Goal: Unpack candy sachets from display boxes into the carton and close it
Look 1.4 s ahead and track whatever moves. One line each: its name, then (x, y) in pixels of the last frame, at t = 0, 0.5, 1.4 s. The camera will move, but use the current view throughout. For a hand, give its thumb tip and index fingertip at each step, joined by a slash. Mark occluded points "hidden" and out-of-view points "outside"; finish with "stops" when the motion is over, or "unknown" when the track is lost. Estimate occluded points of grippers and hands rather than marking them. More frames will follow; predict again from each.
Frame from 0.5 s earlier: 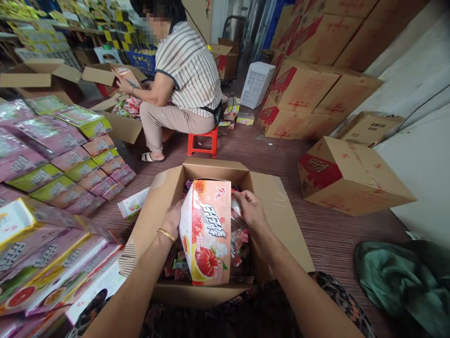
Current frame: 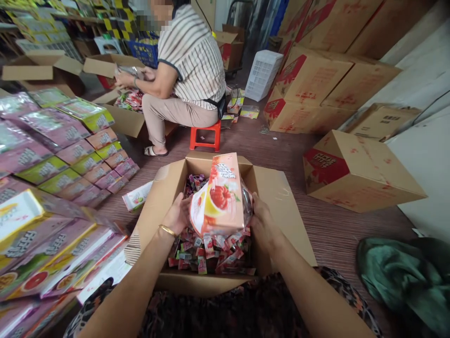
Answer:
peach grapefruit-print display box: (221, 195) (197, 195) (200, 206)
left hand: (188, 191)/(195, 201) (183, 197)/(188, 198) (173, 204)/(174, 197)

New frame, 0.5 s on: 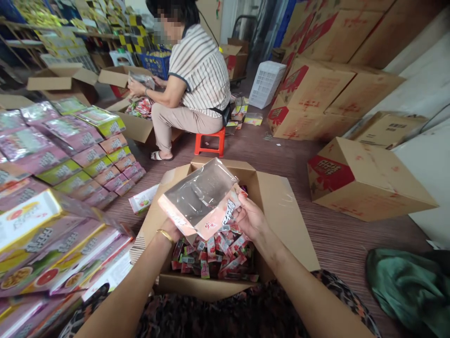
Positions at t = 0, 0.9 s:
peach grapefruit-print display box: (202, 198) (204, 209)
left hand: (189, 201)/(193, 201) (178, 207)/(180, 201)
right hand: (236, 194)/(236, 192) (232, 198)/(231, 201)

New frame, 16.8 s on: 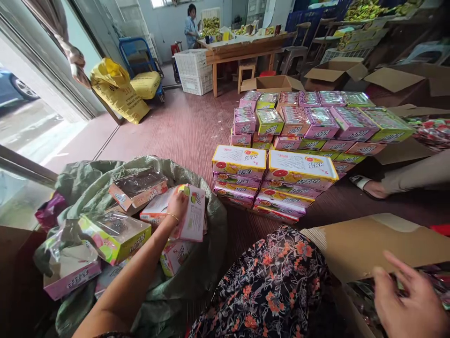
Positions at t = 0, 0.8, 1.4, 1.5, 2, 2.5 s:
large green woven sack: (134, 239) (134, 239) (134, 239) (134, 239) (155, 205) (153, 205)
left hand: (184, 197)/(184, 201) (181, 203)/(178, 207) (182, 204)/(179, 208) (182, 205)/(179, 208) (183, 205)/(180, 209) (178, 192)/(178, 196)

